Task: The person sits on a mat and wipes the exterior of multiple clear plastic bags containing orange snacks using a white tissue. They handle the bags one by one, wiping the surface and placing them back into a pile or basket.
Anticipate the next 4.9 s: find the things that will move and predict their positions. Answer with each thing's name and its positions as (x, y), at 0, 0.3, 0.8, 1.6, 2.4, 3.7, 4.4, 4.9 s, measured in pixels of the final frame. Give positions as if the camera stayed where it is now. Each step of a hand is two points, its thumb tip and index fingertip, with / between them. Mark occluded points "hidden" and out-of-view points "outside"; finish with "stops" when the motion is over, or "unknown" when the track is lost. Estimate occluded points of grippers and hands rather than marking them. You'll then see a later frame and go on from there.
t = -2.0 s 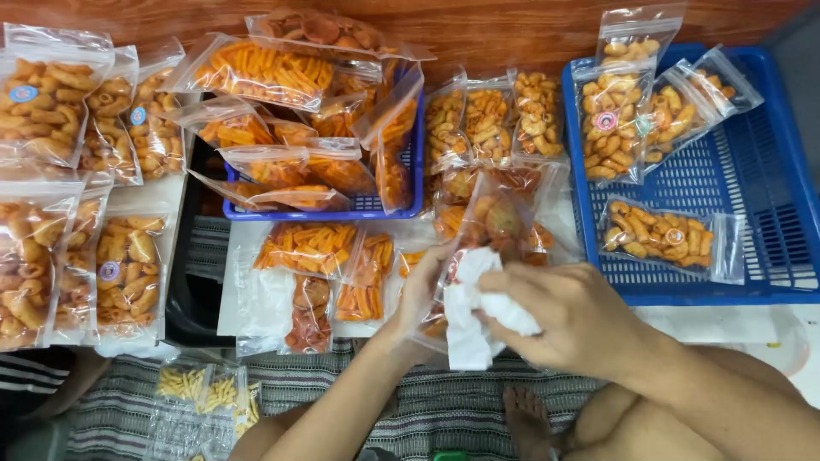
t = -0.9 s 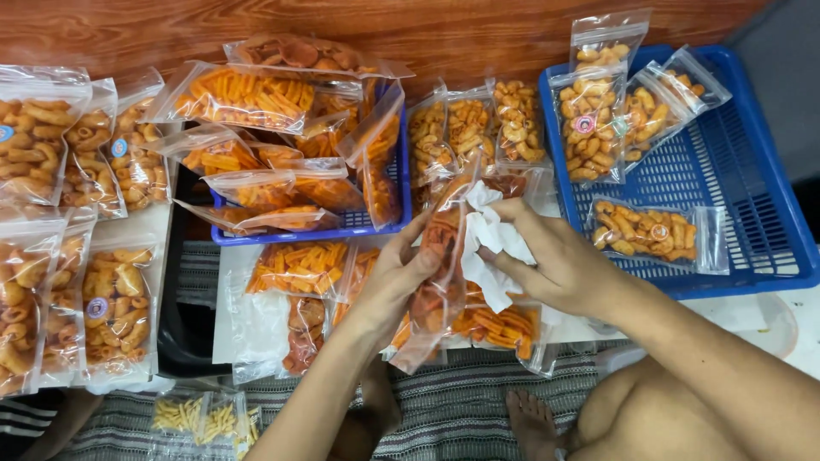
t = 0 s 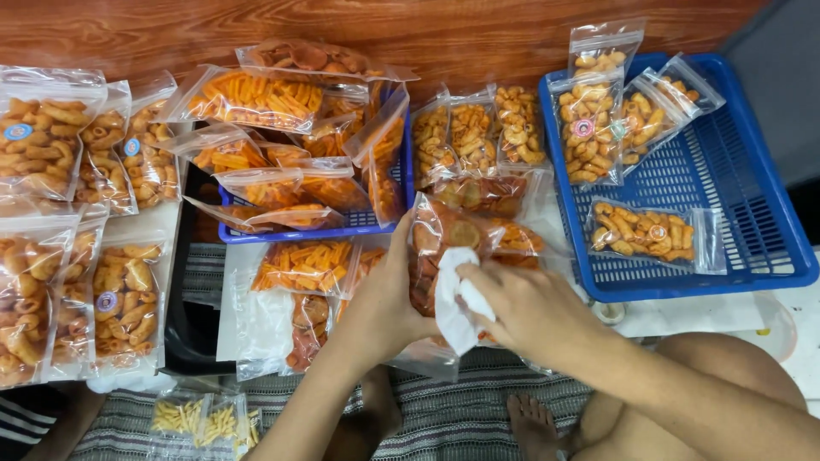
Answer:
white tissue: (460, 297) (449, 315) (486, 251) (533, 221) (496, 280) (499, 257) (496, 262) (501, 296)
clear bag of round reddish crackers: (446, 262) (474, 278) (447, 274) (511, 176) (502, 200) (493, 216) (504, 227) (504, 227)
clear bag of orange sticks: hidden hidden hidden (493, 277) (493, 277) (493, 277) (506, 324) (500, 320)
left hand: (470, 329)/(414, 207) (454, 329)/(443, 236) (462, 312)/(459, 221) (486, 209)/(528, 169) (481, 226)/(526, 193) (479, 297)/(471, 224) (496, 359)/(521, 319) (532, 354)/(515, 332)
right hand: (465, 313)/(460, 278) (462, 349)/(447, 294) (492, 271)/(491, 231) (530, 238)/(538, 201) (519, 296)/(507, 262) (520, 279)/(507, 243) (517, 277)/(504, 240) (524, 314)/(501, 277)

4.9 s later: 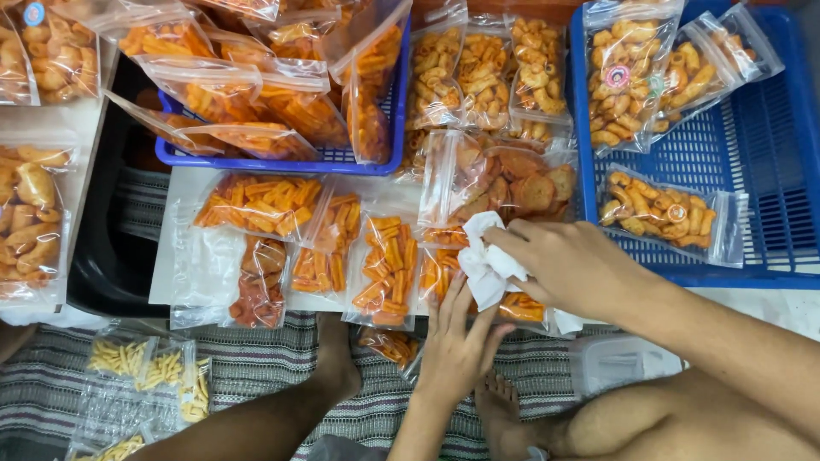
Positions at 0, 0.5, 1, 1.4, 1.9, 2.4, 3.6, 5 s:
white tissue: (487, 260) (498, 274) (464, 315) (455, 300) (470, 296) (448, 288) (444, 288) (467, 292)
clear bag of orange sticks: (389, 346) (389, 346) (390, 344) (393, 347) (426, 353) (387, 304) (362, 240) (362, 240)
clear bag of orange sticks: (482, 287) (460, 273) stops
left hand: (512, 329)/(497, 303) (493, 340)/(490, 345) (343, 308)/(360, 309) (409, 335)/(360, 328) (445, 374)/(424, 340) (406, 354)/(355, 259) (470, 342)/(426, 332) (501, 328)/(436, 301)
right hand: (510, 283)/(491, 239) (520, 292)/(510, 263) (489, 343)/(471, 302) (491, 318)/(462, 284) (509, 310)/(481, 285) (485, 300)/(462, 277) (488, 292)/(461, 278) (500, 293)/(474, 286)

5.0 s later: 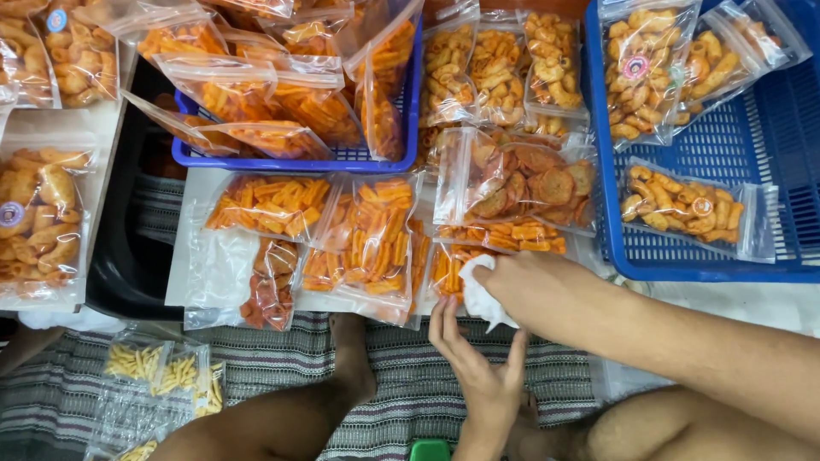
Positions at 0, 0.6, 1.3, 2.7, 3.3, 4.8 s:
white tissue: (484, 292) (478, 289) (498, 305) (484, 291) (499, 298) (497, 300)
left hand: (521, 328)/(453, 301) (517, 328)/(455, 299) (518, 333)/(457, 296) (523, 333)/(483, 315) (526, 333)/(474, 306) (520, 333)/(490, 317)
right hand: (518, 293)/(492, 286) (516, 298)/(487, 283) (523, 298)/(514, 303) (527, 309)/(487, 279) (524, 299)/(512, 301) (522, 301)/(504, 283)

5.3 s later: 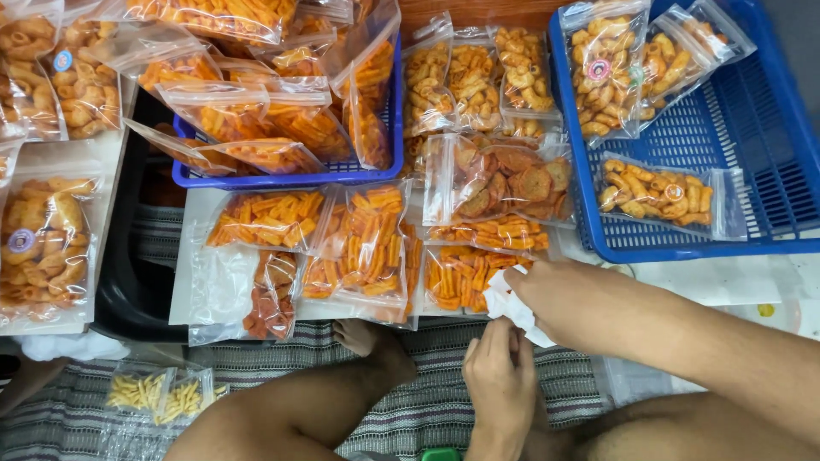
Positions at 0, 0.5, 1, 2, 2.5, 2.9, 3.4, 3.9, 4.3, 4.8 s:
white tissue: (512, 303) (502, 295) (484, 284) (484, 286) (459, 284) (445, 276) (433, 275) stops
clear bag of orange sticks: (368, 128) (368, 128) (368, 128) (368, 128) (368, 128) (368, 128) (368, 128) (356, 118) (356, 115) (340, 103)
left hand: (516, 335)/(514, 351) (558, 362)/(539, 333) (561, 357)/(525, 329) (563, 374)/(527, 331) (492, 412)/(489, 408) (371, 150)/(344, 123) (346, 109)/(324, 79) (384, 130)/(338, 82) (353, 131)/(340, 80) (303, 95)/(309, 66)
right hand: (553, 309)/(526, 295) (544, 301)/(513, 285) (523, 290)/(491, 279) (518, 295)/(493, 277) (502, 299)/(466, 281) (477, 294)/(459, 270) (481, 284)/(443, 269) (470, 280)/(438, 258) (470, 274)/(443, 249) (474, 281)/(439, 259)

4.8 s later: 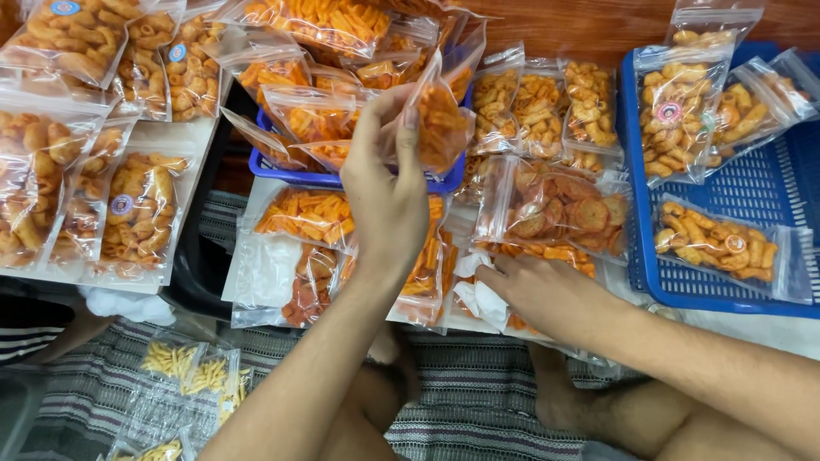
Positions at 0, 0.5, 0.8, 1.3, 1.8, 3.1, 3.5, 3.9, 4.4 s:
white tissue: (480, 291) (528, 290) (526, 273) (550, 258) (549, 232) (543, 238) (533, 267) (534, 252) (527, 242)
clear bag of orange sticks: (438, 124) (477, 181) (514, 214) (536, 230) (533, 249) (493, 212) (518, 220) (525, 232) (503, 220)
left hand: (410, 114)/(417, 88) (439, 115)/(434, 125) (487, 148)/(502, 161) (511, 149)/(566, 145) (536, 151)/(593, 154) (438, 123)/(459, 134) (498, 126)/(533, 136) (517, 136)/(562, 160) (461, 110)/(511, 129)
right hand: (523, 306)/(490, 279) (557, 303)/(522, 272) (578, 280)/(529, 258) (586, 255)/(549, 248) (563, 231)/(544, 202) (568, 246)/(529, 223) (536, 275)/(521, 251) (559, 244)/(525, 233) (538, 258)/(532, 213)

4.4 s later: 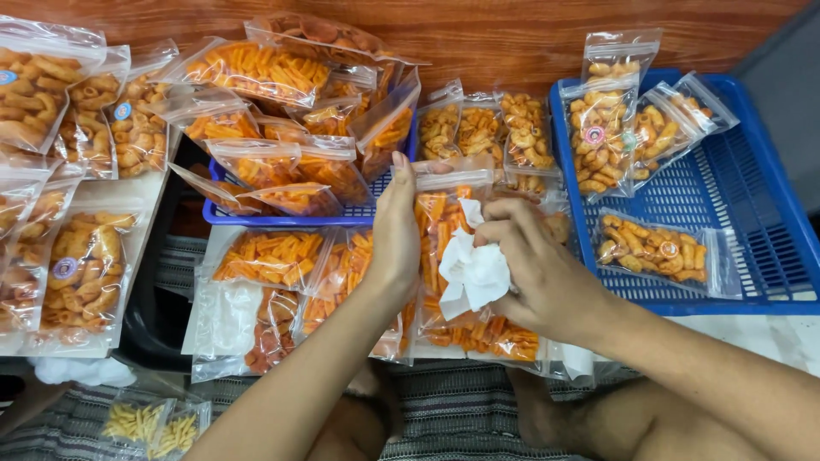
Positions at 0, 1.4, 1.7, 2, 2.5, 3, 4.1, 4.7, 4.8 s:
white tissue: (473, 269) (457, 306) (514, 218) (456, 295) (464, 264) (479, 250) (472, 309) (497, 226) (504, 219)
clear bag of orange sticks: (448, 250) (475, 232) (479, 249) (462, 233) (467, 250) (464, 244) (473, 233) (466, 251) (468, 256)
left hand: (396, 152)/(447, 164) (441, 175)/(530, 204) (440, 180)/(489, 168) (414, 180)/(519, 226) (426, 186)/(480, 181) (394, 168)/(449, 158) (415, 175)/(440, 161) (409, 184)/(454, 179) (430, 183)/(489, 186)
right hand: (486, 282)/(473, 241) (474, 346)/(447, 274) (518, 215)/(516, 178) (464, 310)/(440, 292) (481, 275)/(470, 255) (497, 263)/(480, 243) (493, 319)/(473, 309) (502, 244)/(490, 222) (506, 240)/(495, 216)

